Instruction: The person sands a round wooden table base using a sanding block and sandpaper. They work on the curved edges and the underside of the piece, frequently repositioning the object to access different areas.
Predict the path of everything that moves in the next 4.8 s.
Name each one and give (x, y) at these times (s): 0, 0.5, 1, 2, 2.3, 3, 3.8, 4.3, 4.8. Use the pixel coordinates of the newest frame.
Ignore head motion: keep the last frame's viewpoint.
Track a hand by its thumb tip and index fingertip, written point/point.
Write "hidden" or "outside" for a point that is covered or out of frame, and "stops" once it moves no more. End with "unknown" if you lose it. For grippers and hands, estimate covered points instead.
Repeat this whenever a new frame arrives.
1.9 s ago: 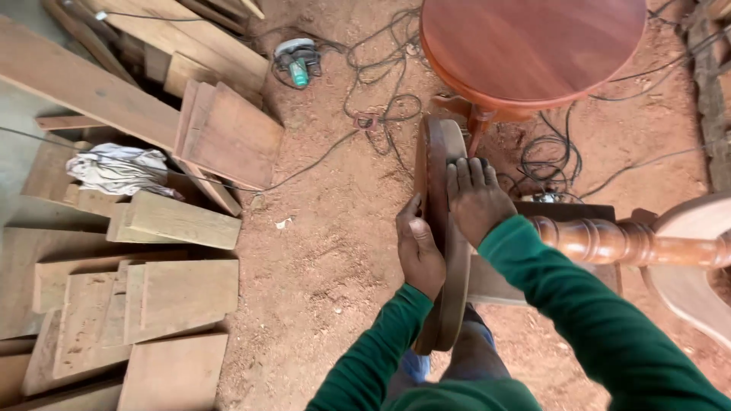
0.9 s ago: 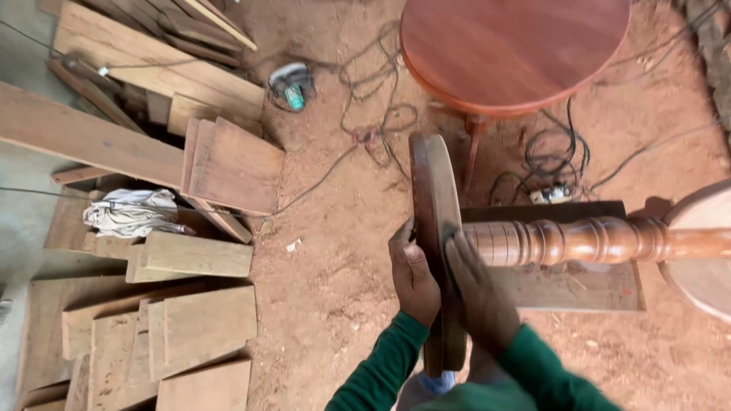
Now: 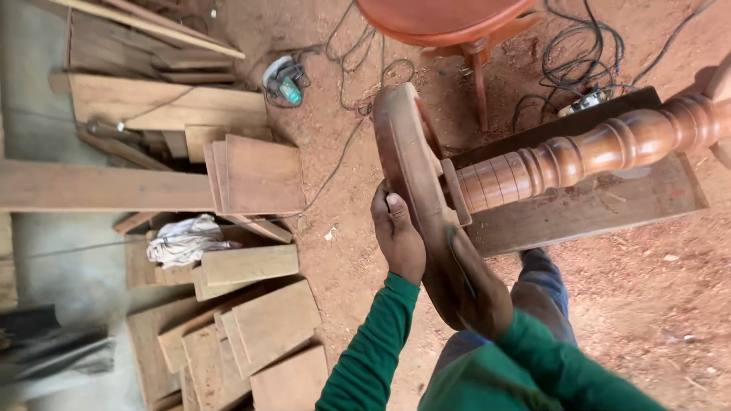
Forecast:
folded gray sandpaper: (459, 256) (444, 200) (454, 256) (492, 314) (503, 324) (496, 321) (475, 308) (497, 335) (559, 340)
left hand: (391, 194)/(387, 177) (393, 198)/(392, 178) (390, 196)/(393, 176) (400, 190)/(394, 176) (400, 190)/(395, 176) (394, 197)/(393, 182) (406, 204)/(394, 180) (407, 189)/(390, 176) (462, 214)/(424, 185)
right hand: (456, 275)/(454, 237) (450, 227)/(442, 187) (441, 282)/(448, 255) (495, 319)/(487, 286) (506, 336)/(496, 300) (496, 356)/(484, 291) (472, 322)/(475, 301) (507, 349)/(491, 326) (581, 359)/(578, 346)

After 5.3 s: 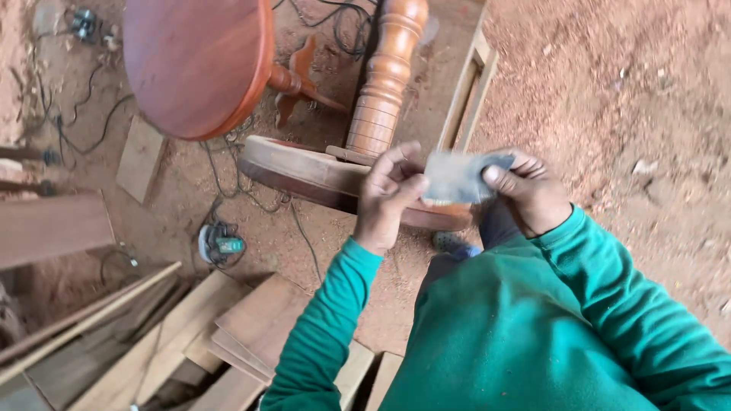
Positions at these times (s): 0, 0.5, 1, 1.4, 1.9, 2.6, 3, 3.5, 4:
folded gray sandpaper: (461, 178) (420, 161) (453, 198) (443, 198) (451, 193) (436, 192) (459, 191) stops
left hand: (427, 181)/(417, 145) (417, 171)/(419, 147) (454, 209)/(443, 187) (446, 213)/(441, 186) (453, 213)/(448, 183) (442, 212)/(432, 180) (466, 209)/(459, 180) (469, 217)/(455, 193) (476, 211)/(471, 179)
right hand: (490, 174)/(487, 163) (511, 187)/(507, 180) (520, 263)/(518, 258) (440, 244)/(420, 246) (444, 235)/(418, 234) (440, 236)/(418, 236) (439, 237)/(417, 238) (435, 237)/(414, 241) (432, 238)/(415, 242)

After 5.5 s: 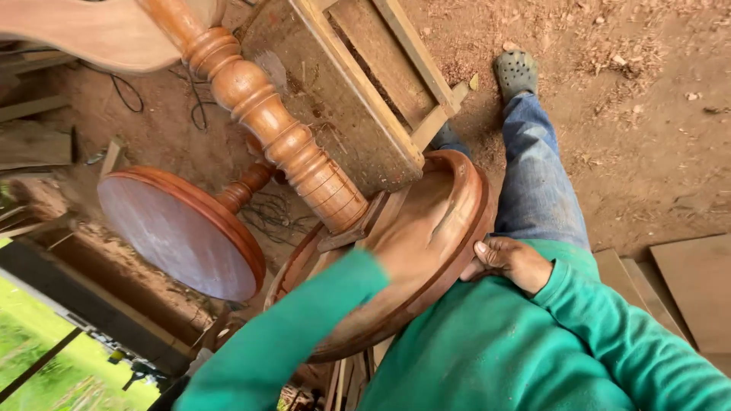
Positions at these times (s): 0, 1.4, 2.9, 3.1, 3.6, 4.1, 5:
round wooden pedestal table with sanded rim: (352, 224) (355, 220) (332, 231) (304, 237) (333, 234) stops
folded gray sandpaper: (443, 223) (450, 232) (328, 255) (331, 257) (395, 255) (378, 275) (398, 258)
left hand: (442, 230)/(441, 202) (442, 264)/(450, 224) (328, 270)/(326, 261) (331, 272)/(330, 258) (385, 283)/(398, 255) (369, 303)/(382, 280) (396, 289)/(400, 255)
right hand: (481, 244)/(473, 262) (477, 244)/(473, 267) (446, 219)/(431, 196) (402, 291)/(382, 262) (447, 262)/(431, 228) stops

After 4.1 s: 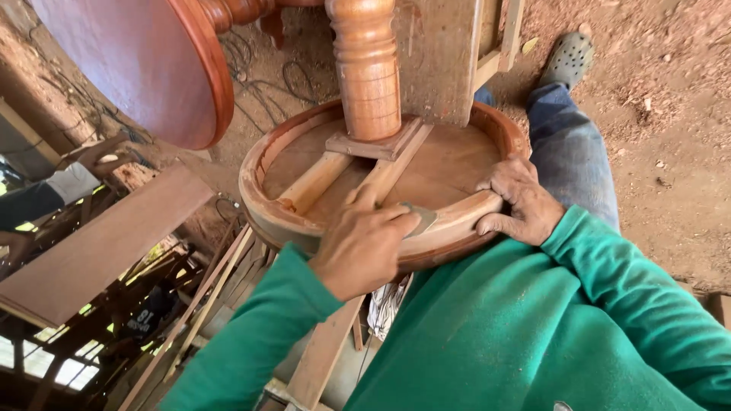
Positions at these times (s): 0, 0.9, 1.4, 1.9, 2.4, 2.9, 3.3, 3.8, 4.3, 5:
round wooden pedestal table with sanded rim: (372, 144) (370, 148) (373, 150) (370, 152) (372, 145) (387, 157) (364, 153) (348, 148) (343, 143) (356, 141)
folded gray sandpaper: (416, 218) (456, 215) (406, 230) (459, 215) (508, 199) (443, 226) (498, 170) (496, 172) (509, 175) (560, 124)
left hand: (394, 241)/(416, 225) (434, 242)/(461, 215) (391, 257)/(409, 233) (449, 238)/(463, 220) (493, 220)/(508, 204) (408, 251)/(381, 187) (391, 236)/(369, 198) (384, 228)/(362, 193) (383, 224)/(354, 188) (379, 222)/(358, 189)
right hand: (479, 236)/(477, 193) (480, 233)/(479, 195) (482, 236)/(484, 201) (500, 223)/(489, 167) (526, 195)/(535, 156) (457, 241)/(453, 222) (503, 172)/(489, 171) (512, 164)/(494, 166) (537, 183)/(524, 173) (574, 124)/(567, 110)

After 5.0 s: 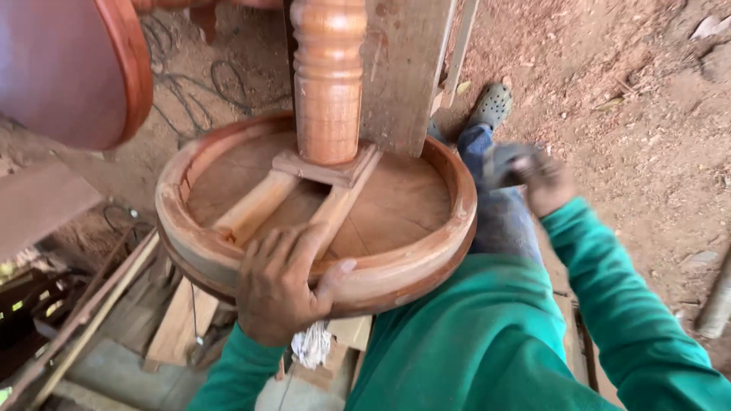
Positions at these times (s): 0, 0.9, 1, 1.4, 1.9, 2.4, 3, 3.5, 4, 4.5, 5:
round wooden pedestal table with sanded rim: (326, 168) (324, 169) (325, 167) (323, 166) (323, 163) (327, 164) (324, 166) (324, 170) (326, 173) (325, 176) (317, 180)
folded gray sandpaper: (505, 166) (469, 178) (471, 185) (473, 206) (476, 195) (472, 174) (473, 208) (478, 182) (469, 209) (462, 229) (467, 210)
right hand: (516, 167)/(511, 153) (486, 189)/(463, 166) (492, 204)/(466, 177) (499, 219)/(466, 194) (502, 208)/(472, 186) (495, 188)/(469, 165) (494, 218)/(468, 195) (501, 195)/(476, 174) (491, 225)/(464, 202) (483, 239)/(460, 222) (483, 221)/(462, 201)

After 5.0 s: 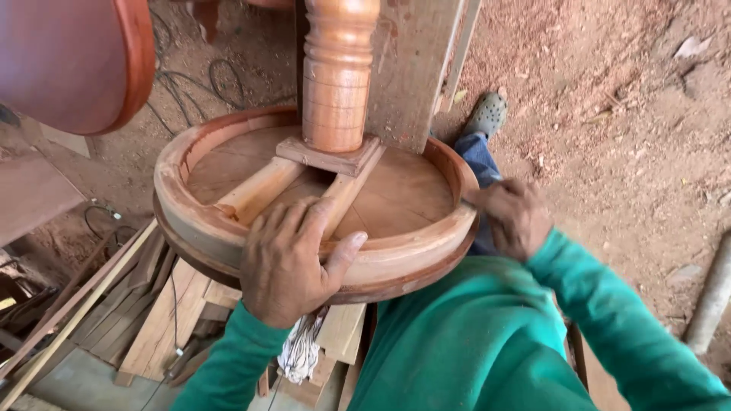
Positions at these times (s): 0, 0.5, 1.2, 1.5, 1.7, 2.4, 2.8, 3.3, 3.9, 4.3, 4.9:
round wooden pedestal table with sanded rim: (330, 156) (333, 160) (330, 155) (328, 159) (330, 156) (328, 159) (332, 157) (342, 155) (348, 155) (339, 157) (332, 163)
folded gray sandpaper: (471, 203) (470, 211) (479, 205) (478, 205) (479, 215) (479, 205) (475, 193) (476, 208) (473, 176) (469, 187) (440, 234)
right hand: (486, 214)/(466, 194) (488, 215)/(467, 204) (497, 217)/(475, 199) (498, 217)/(474, 201) (495, 222)/(475, 209) (498, 210)/(476, 196) (500, 208)/(476, 187) (487, 233)/(481, 198) (481, 188)/(468, 165) (500, 194)/(466, 180) (453, 262)/(414, 239)

